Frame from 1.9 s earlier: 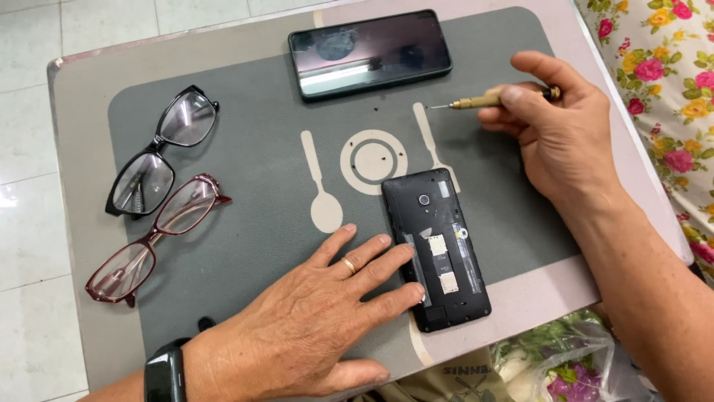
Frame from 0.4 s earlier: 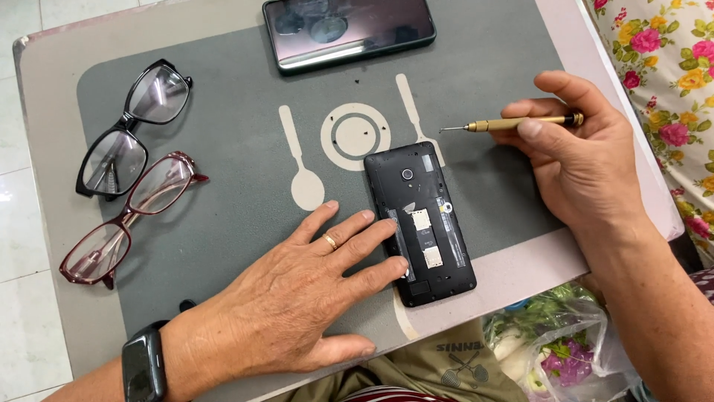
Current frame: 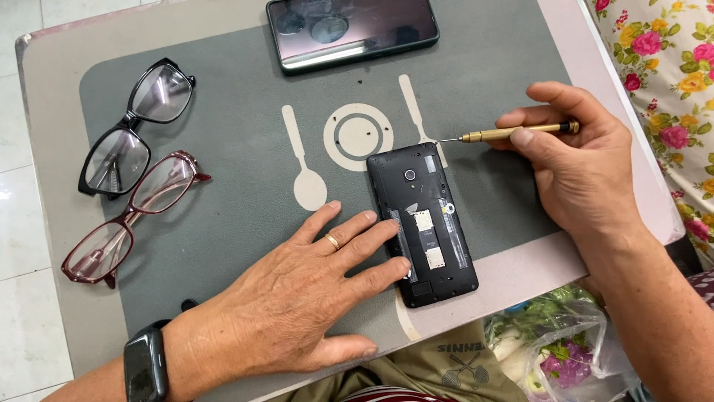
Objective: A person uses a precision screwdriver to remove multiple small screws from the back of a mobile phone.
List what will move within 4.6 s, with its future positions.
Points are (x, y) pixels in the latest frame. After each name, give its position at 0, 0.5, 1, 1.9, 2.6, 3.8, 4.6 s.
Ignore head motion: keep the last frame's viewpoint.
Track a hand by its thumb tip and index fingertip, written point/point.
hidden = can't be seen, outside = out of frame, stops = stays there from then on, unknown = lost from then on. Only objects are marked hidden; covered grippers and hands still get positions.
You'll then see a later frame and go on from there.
gold precision screwdriver: (509, 133) (508, 135) (507, 137) (510, 139) (503, 154) (506, 135) (473, 133)
tiny black screw: (435, 142) (436, 144) (436, 146) (438, 146) hidden hidden (430, 109)
right hand: (516, 134)/(530, 91) (511, 135)/(527, 93) (510, 139)/(526, 92) (511, 139)/(528, 94) (509, 156)/(524, 119) (519, 114)/(513, 132) (483, 142)/(484, 139)

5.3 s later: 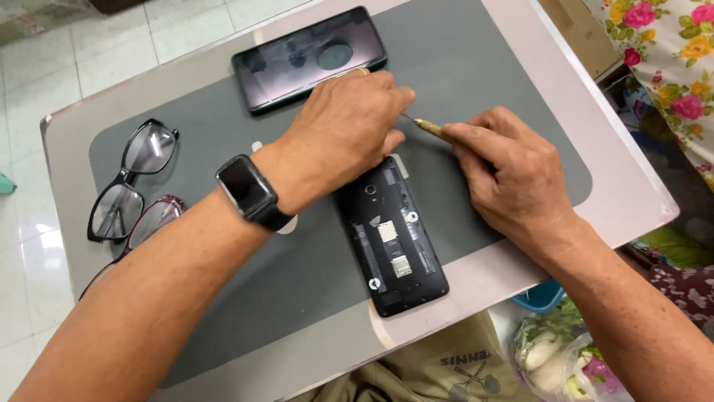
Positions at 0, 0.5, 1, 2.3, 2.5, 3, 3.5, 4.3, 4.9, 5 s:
gold precision screwdriver: (440, 132) (521, 97) (471, 127) (459, 108) (466, 114) (473, 129) (461, 133) stops
tiny black screw: hidden hidden (398, 129) (386, 125) (392, 133) (403, 152) (391, 159) stops
left hand: (398, 141)/(389, 118) (404, 115)/(387, 124) (361, 66)/(306, 111) (370, 268)/(361, 252) stops
right hand: (459, 139)/(445, 127) (533, 83)/(579, 36) (470, 98)/(469, 72) (456, 99)/(472, 64) (466, 98)/(479, 69) (468, 111)/(475, 87) (454, 118)/(462, 90) (448, 120)/(455, 95) (448, 115)/(455, 93) (448, 114)/(456, 93)

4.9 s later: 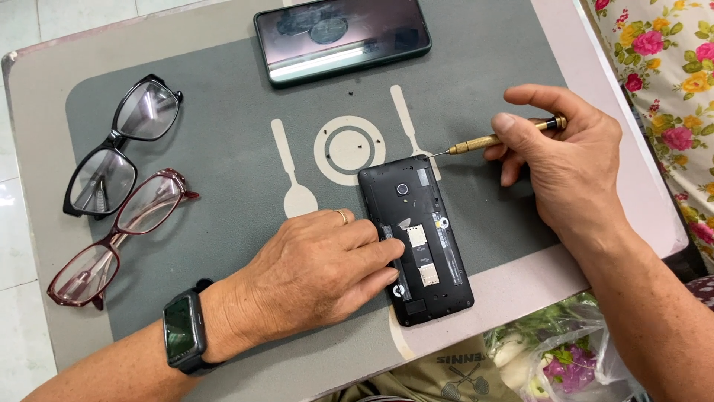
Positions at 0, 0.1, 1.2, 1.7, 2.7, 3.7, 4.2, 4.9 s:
gold precision screwdriver: (498, 138) (498, 138) (499, 139) (499, 138) (450, 131) (444, 128) (446, 135) (457, 121)
left hand: (396, 270)/(390, 255) (396, 270)/(390, 255) (396, 269)/(389, 255) (396, 270)/(390, 255) (393, 272)/(390, 254) (388, 261)/(387, 249) (425, 335)/(432, 289) (424, 325)/(438, 283)
right hand: (495, 118)/(502, 95) (495, 117)/(503, 95) (497, 118)/(504, 97) (493, 122)/(507, 91) (452, 132)/(405, 102) (441, 131)/(394, 87) (428, 147)/(399, 107) (425, 104)/(426, 86)

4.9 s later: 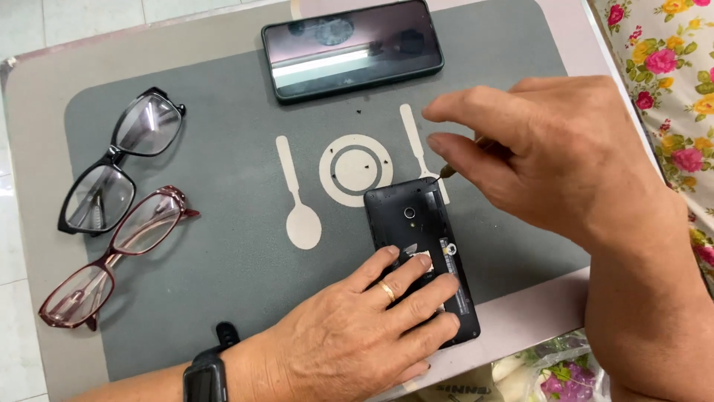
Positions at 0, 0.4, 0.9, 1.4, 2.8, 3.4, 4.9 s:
gold precision screwdriver: (471, 154) (475, 154) (461, 156) (462, 163) (467, 161) (457, 169) (454, 171)
left hand: (426, 360)/(444, 320) (431, 345)/(440, 319) (435, 346)/(441, 317) (436, 333)/(434, 322) (428, 354)/(436, 320) (426, 357)/(435, 321) (428, 344)/(449, 338)
right hand: (438, 134)/(439, 117) (438, 136)/(441, 129) (440, 141)/(417, 123) (477, 156)/(416, 148) (472, 116)/(445, 133) (485, 153)/(423, 141) (474, 134)/(432, 135)

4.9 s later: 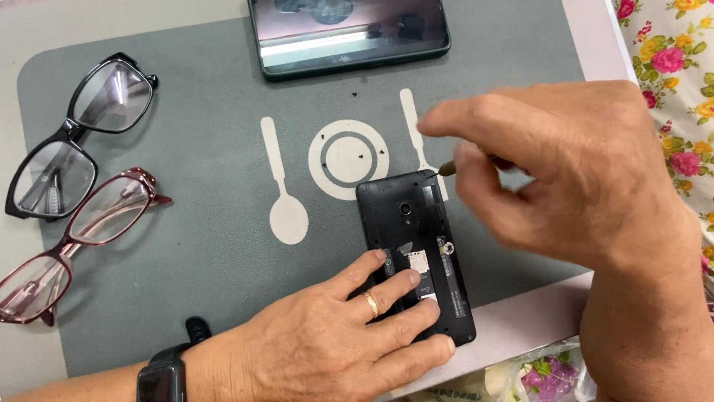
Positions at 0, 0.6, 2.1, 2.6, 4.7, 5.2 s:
gold precision screwdriver: (455, 166) (474, 151) (477, 145) (473, 156) (482, 130) (483, 136)
left hand: (418, 353)/(440, 346) (412, 349)/(423, 337) (415, 354)/(422, 337) (410, 351)/(422, 337) (367, 319)/(383, 280) (364, 310)/(379, 279)
right hand: (479, 125)/(434, 125) (468, 147)/(417, 115) (440, 141)/(419, 107) (451, 145)/(428, 134) (453, 124)/(469, 108) unknown

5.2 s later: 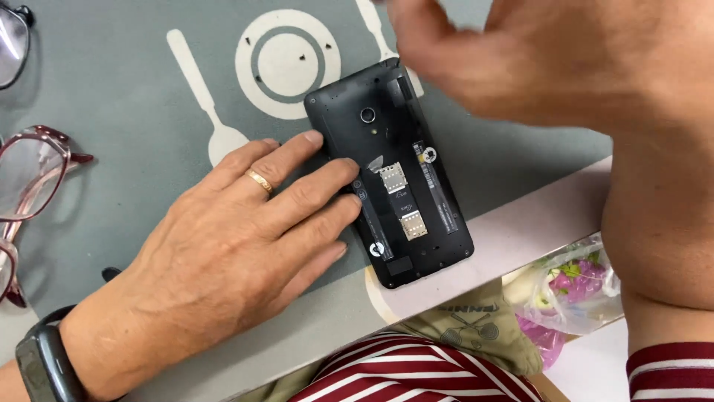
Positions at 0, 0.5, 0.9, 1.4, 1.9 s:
gold precision screwdriver: outside outside outside outside (440, 8)

